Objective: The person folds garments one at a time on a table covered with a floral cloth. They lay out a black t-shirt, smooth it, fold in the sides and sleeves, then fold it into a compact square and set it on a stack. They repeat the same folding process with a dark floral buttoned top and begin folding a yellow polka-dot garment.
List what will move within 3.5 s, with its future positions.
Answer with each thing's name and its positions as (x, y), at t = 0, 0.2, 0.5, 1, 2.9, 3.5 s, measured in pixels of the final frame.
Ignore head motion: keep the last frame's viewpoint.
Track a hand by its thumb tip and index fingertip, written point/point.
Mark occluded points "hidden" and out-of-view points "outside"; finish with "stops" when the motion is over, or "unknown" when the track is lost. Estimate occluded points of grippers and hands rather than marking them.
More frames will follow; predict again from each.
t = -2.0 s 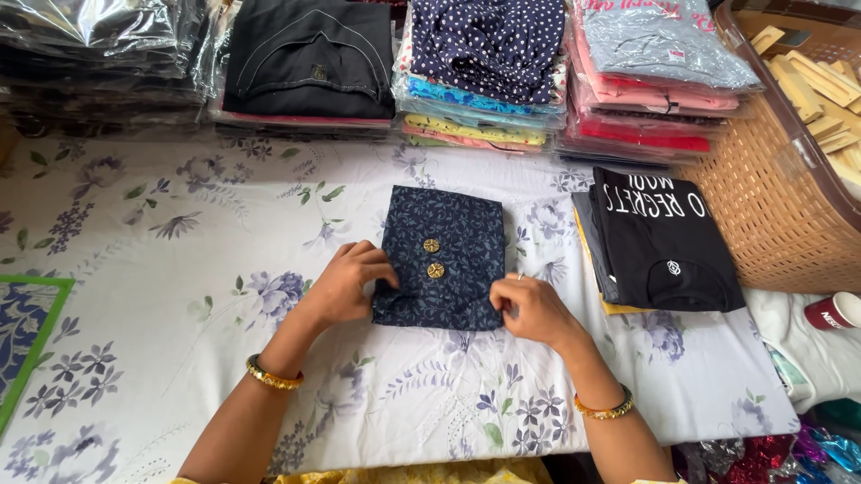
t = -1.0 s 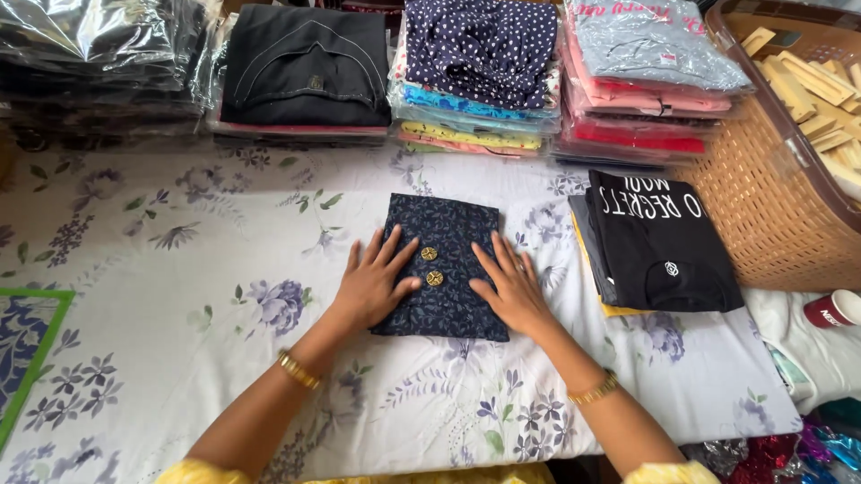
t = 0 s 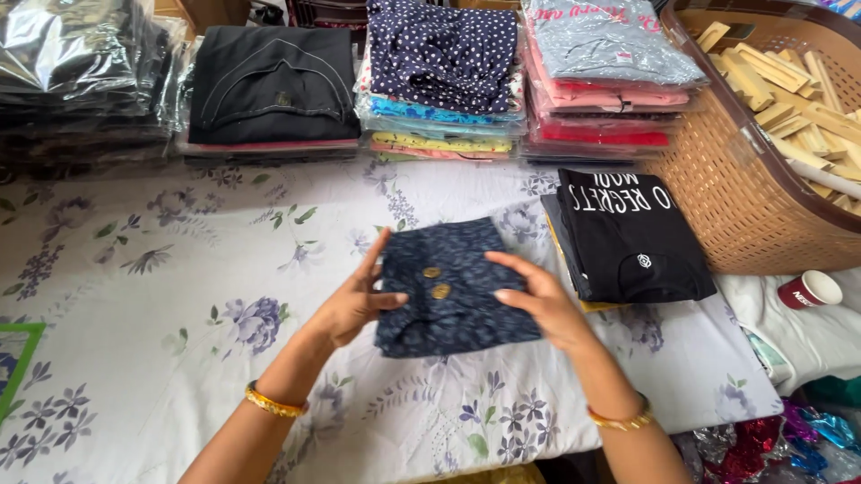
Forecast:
navy floral top with gold buttons: (452, 286) (555, 267) (646, 224) (630, 241) (622, 232) (622, 232)
left hand: (405, 299)/(389, 234) (496, 292)/(494, 216) (612, 258)/(592, 189) (606, 259)/(592, 198) outside outside
right hand: (499, 300)/(490, 260) (606, 284)/(600, 233) (686, 249)/(688, 210) (676, 245)/(687, 216) (385, 263)/(373, 240) (326, 322)/(315, 279)

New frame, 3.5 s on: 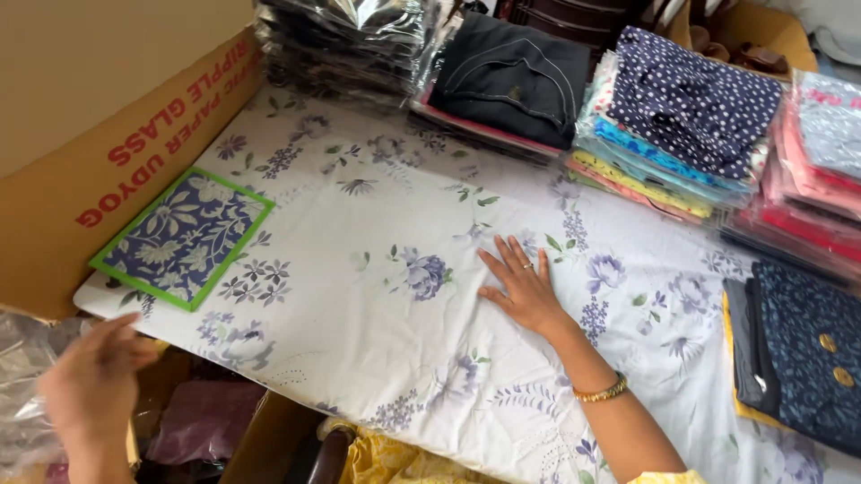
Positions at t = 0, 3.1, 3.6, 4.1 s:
right hand: (479, 293)/(481, 252) (485, 272)/(492, 243) stops

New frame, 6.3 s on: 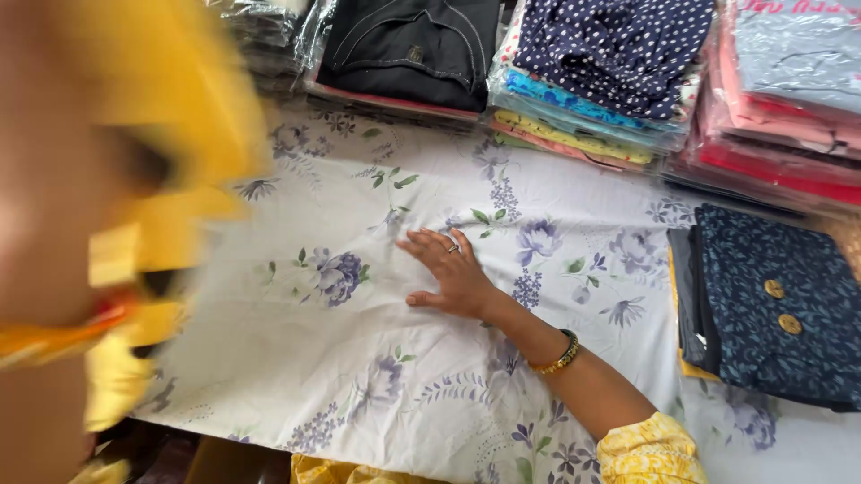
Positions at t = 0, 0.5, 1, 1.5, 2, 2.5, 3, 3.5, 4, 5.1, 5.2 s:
yellow polka-dot garment: (168, 175) (410, 251) (508, 250) (452, 225) (401, 254) (406, 171) (416, 318) (420, 252) (404, 217) (396, 282) (396, 282)
left hand: outside/(187, 2) (456, 153)/(472, 84) (425, 276)/(422, 147) (380, 138)/(365, 128) (389, 214)/(388, 161) (173, 61)/(178, 45) (317, 204)/(317, 169) (250, 86)/(257, 74) (315, 113)/(279, 55) (132, 304)/(165, 263) (160, 228)/(168, 197)
right hand: (407, 299)/(402, 245) (553, 207)/(543, 189) (565, 158)/(564, 133) (570, 177)/(579, 145) (472, 261)/(473, 221) (666, 205)/(677, 191) (574, 250)/(575, 212) (617, 191)/(617, 179) (574, 205)/(587, 172) (644, 432)/(614, 377) (631, 327)/(620, 293)

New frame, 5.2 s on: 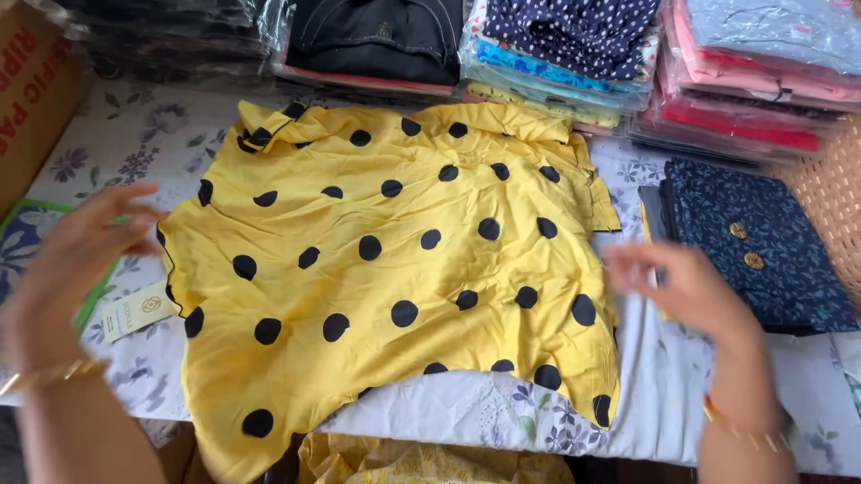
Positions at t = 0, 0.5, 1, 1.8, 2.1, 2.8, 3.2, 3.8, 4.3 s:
yellow polka-dot garment: (390, 262) (396, 250) (380, 221) (356, 217) stops
left hand: (148, 218)/(152, 189) (257, 169)/(249, 162) (216, 94)/(183, 74) (556, 251)/(568, 227) (542, 211)/(543, 203) (525, 204)/(533, 201) (513, 194)/(521, 193) (498, 182)/(504, 184) (501, 183)/(508, 188)
right hand: (619, 283)/(607, 254) (542, 155)/(571, 130) (540, 146)/(561, 110) (568, 226)/(564, 209) (574, 220)/(572, 207) (580, 209)/(583, 193) (579, 211)/(582, 199) (564, 206)/(579, 185) (603, 208)/(594, 196)

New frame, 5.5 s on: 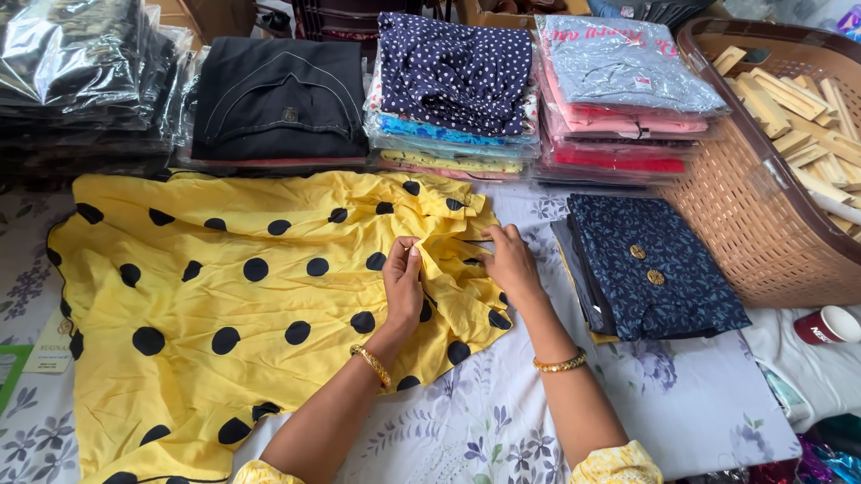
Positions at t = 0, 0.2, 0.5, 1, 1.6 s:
right hand: (482, 256)/(485, 235) (487, 251)/(487, 236) (485, 228)/(492, 210) (496, 234)/(497, 218) (459, 328)/(466, 290)

